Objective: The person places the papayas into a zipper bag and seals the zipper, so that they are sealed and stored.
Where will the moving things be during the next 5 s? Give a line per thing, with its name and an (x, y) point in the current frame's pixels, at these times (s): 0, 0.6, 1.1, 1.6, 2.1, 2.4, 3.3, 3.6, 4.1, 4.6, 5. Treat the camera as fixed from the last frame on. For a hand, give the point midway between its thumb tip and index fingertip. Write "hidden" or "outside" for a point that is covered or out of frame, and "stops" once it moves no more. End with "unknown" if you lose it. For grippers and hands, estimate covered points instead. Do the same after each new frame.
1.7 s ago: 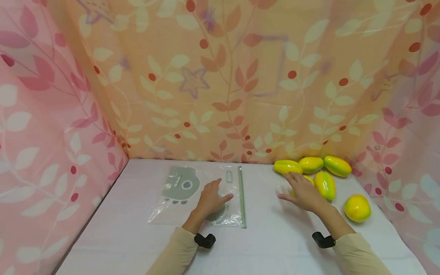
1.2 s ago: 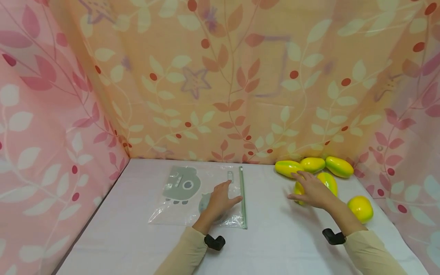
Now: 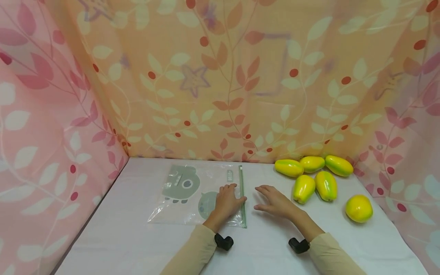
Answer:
right hand: (254, 200) (247, 204) (244, 205) stops

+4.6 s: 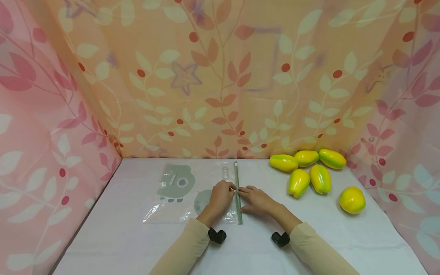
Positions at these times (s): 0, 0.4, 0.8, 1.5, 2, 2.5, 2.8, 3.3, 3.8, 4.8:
left hand: (234, 192) (237, 198) (235, 201) (231, 199) stops
right hand: (238, 203) (238, 203) (237, 203) (238, 203) (238, 203) (238, 203) (238, 203) (241, 202) (266, 188) (294, 184)

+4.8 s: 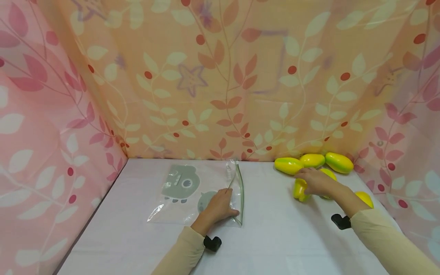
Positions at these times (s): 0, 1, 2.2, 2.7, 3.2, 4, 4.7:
yellow-green papaya: (302, 188) (301, 189) (300, 191) (289, 192) (271, 189) (249, 184) (246, 184)
right hand: (300, 187) (301, 189) (296, 189) (286, 188) (268, 186) (245, 181) (242, 181)

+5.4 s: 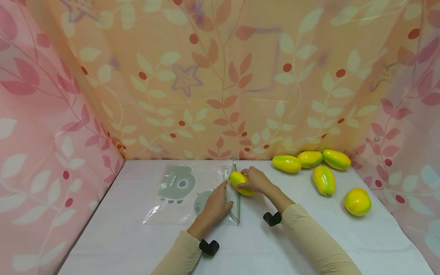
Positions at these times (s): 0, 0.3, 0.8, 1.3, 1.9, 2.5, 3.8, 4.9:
yellow-green papaya: (243, 183) (243, 184) (244, 184) (244, 187) (241, 185) (236, 183) (226, 176) (224, 176)
right hand: (238, 181) (239, 181) (239, 182) (241, 184) (239, 181) (238, 180) (235, 181) (264, 175)

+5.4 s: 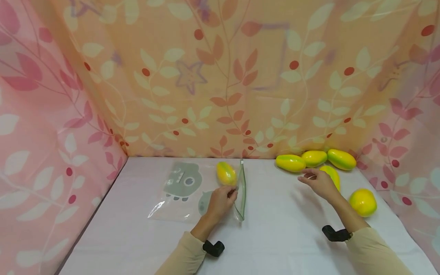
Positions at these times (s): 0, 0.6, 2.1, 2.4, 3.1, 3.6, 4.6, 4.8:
yellow-green papaya: (362, 203) (362, 203) hidden hidden (341, 187) (321, 184) (277, 181) (270, 183)
right hand: (300, 176) (346, 181) unknown

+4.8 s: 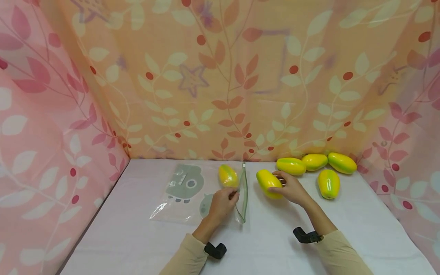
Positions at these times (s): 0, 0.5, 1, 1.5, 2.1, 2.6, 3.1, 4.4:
yellow-green papaya: (270, 185) (255, 189) (246, 185) (241, 186) (234, 178) (229, 178) stops
right hand: (270, 181) (254, 186) (246, 182) (243, 187) (241, 183) (238, 184) (255, 176) (310, 174)

